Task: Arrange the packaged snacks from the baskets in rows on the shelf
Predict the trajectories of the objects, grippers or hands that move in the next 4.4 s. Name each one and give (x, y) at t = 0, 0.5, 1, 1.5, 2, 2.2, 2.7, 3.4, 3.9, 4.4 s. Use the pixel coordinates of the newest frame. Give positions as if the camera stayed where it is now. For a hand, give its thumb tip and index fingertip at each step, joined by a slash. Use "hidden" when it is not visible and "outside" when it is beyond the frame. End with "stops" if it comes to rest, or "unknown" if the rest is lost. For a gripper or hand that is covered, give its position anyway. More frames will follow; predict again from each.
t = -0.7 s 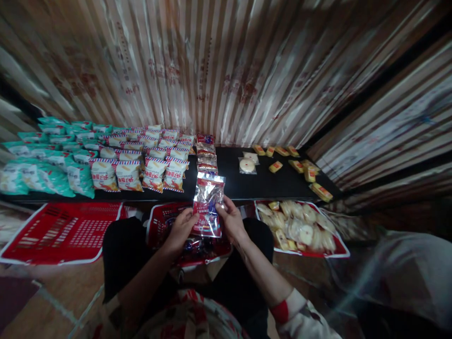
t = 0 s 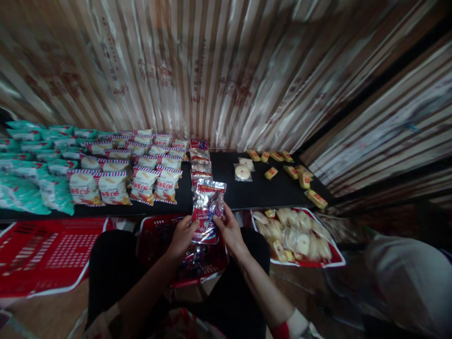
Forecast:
red and silver snack packet: (208, 211) (207, 221) (229, 184) (213, 180) (205, 171) stops
left hand: (203, 218)/(202, 219) (199, 213)/(196, 218) (201, 200)/(203, 201) (209, 192)/(208, 187) (202, 186)/(202, 179) (201, 186)/(201, 180) (206, 184)/(207, 175) (205, 184)/(204, 175) (205, 183)/(205, 175) (194, 219)/(200, 217)
right hand: (215, 214)/(221, 199) (231, 211)/(233, 197) (233, 195)/(227, 193) (218, 178)/(218, 174) (210, 172)/(212, 170) (210, 171)/(216, 165) (209, 163)/(215, 157) (200, 153)/(210, 152) (214, 152)/(215, 151) (218, 218)/(213, 221)

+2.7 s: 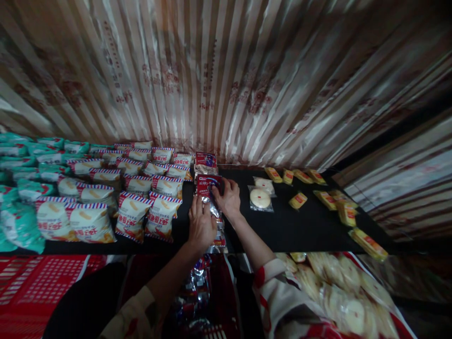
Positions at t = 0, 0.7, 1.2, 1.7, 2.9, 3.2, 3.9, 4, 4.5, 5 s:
red and silver snack packet: hidden hidden hidden hidden hidden hidden (175, 311) (178, 313) (212, 314) (217, 293)
left hand: (210, 218)/(211, 205) (208, 217)/(207, 204) (208, 217)/(208, 204) (189, 275)/(199, 272) (174, 299)/(172, 293) (169, 317)/(168, 306) outside/(200, 323) (189, 326)/(196, 309) outside/(219, 319) (215, 313)/(215, 297)
right hand: (214, 188)/(222, 180) (204, 173)/(217, 171) (220, 174)/(222, 172) (224, 277)/(216, 279) (179, 304)/(174, 313) (189, 331)/outside outside/(188, 331) outside/(206, 315) (232, 319)/(228, 304) (235, 300)/(229, 285)

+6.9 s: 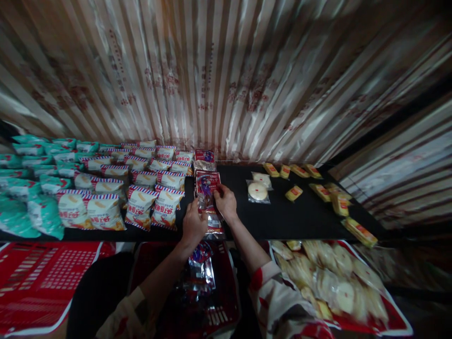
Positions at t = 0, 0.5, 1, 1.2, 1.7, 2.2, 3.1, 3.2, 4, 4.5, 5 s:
red and silver snack packet: (208, 189) (208, 187) (207, 180) (207, 177) stops
red and silver snack packet: hidden hidden hidden hidden hidden hidden hidden hidden (187, 264) (171, 293) (193, 279)
left hand: (203, 212)/(199, 199) (199, 205)/(199, 194) (198, 198)/(200, 189) (199, 191)/(200, 182) (203, 196)/(204, 186) (204, 209)/(210, 203) (183, 296)/(187, 293) (184, 287)/(185, 281) (185, 280)/(185, 277) (172, 323)/(169, 296) (194, 296)/(191, 281)
right hand: (217, 191)/(217, 185) (213, 186)/(215, 182) (211, 181)/(213, 177) (210, 178)/(211, 174) (206, 178)/(211, 170) (211, 184)/(210, 177) unknown

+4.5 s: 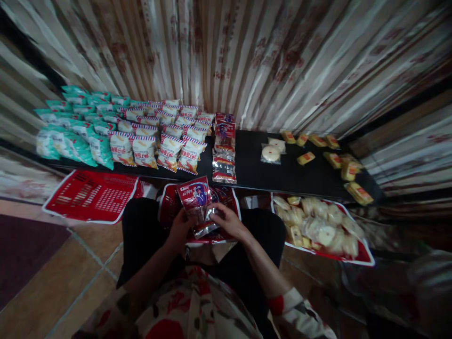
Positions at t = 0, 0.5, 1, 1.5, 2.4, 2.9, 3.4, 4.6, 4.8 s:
red and silver snack packet: (198, 205) (215, 199) (237, 185) (233, 155) (228, 154) (227, 157) (229, 156) stops
left hand: (199, 217)/(196, 208) (215, 207)/(211, 202) (234, 190)/(232, 184) (224, 170)/(225, 157) (220, 176)/(220, 167) (220, 177)/(221, 168) (219, 178)/(221, 169) (198, 209)/(199, 201) (199, 210)/(197, 201)
right hand: (211, 216)/(209, 210) (223, 203)/(225, 190) (245, 176)/(243, 177) (240, 150)/(245, 143) (219, 149)/(223, 140) (218, 152)/(222, 142) (223, 148)/(227, 138) (209, 206)/(205, 206) (208, 209)/(204, 212)

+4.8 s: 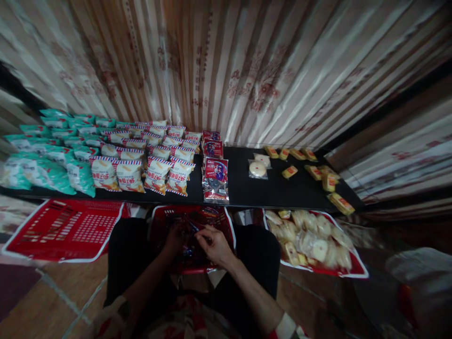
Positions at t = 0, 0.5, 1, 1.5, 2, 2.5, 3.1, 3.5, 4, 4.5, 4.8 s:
red and silver snack packet: (194, 234) (207, 231) (213, 246) (227, 229) (236, 209) (226, 155) (215, 143) (213, 142) stops
left hand: (190, 235)/(187, 224) (203, 252)/(198, 234) (212, 261)/(209, 242) (216, 243)/(210, 251) (226, 225)/(226, 226) (225, 189)/(228, 174) (220, 169)/(216, 158) (218, 166)/(214, 157) (217, 164)/(215, 155) (223, 187)/(230, 182) (196, 240)/(202, 236)
right hand: (199, 235)/(195, 239) (221, 236)/(215, 238) (235, 242)/(232, 247) (243, 229)/(249, 208) (241, 222)/(247, 207) (229, 161)/(240, 151) (218, 149)/(222, 143) (216, 147)/(218, 144) (215, 145)/(217, 143) (227, 148)/(225, 143) (206, 221)/(200, 216)

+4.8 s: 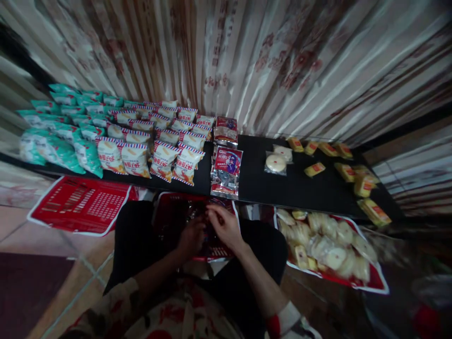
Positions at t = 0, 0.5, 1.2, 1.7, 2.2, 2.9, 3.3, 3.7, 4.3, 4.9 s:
red and silver snack packet: hidden hidden (194, 223) (210, 221) (223, 213) (242, 145) (234, 135) (230, 132) (228, 127) (228, 126)
left hand: (200, 230)/(207, 227) (199, 227)/(200, 225) (196, 221)/(194, 224) (194, 217)/(196, 215) (210, 224)/(205, 218) (237, 180)/(244, 166) (229, 159)/(235, 151) (227, 157)/(232, 149) (226, 158)/(231, 151) (225, 158)/(229, 153)
right hand: (212, 214)/(206, 208) (205, 225)/(203, 219) (203, 230)/(199, 222) (218, 222)/(213, 216) (235, 218)/(230, 212) (253, 152)/(258, 145) (245, 139)/(244, 135) (238, 139)/(239, 136) (219, 131)/(222, 124) (216, 130)/(219, 127)

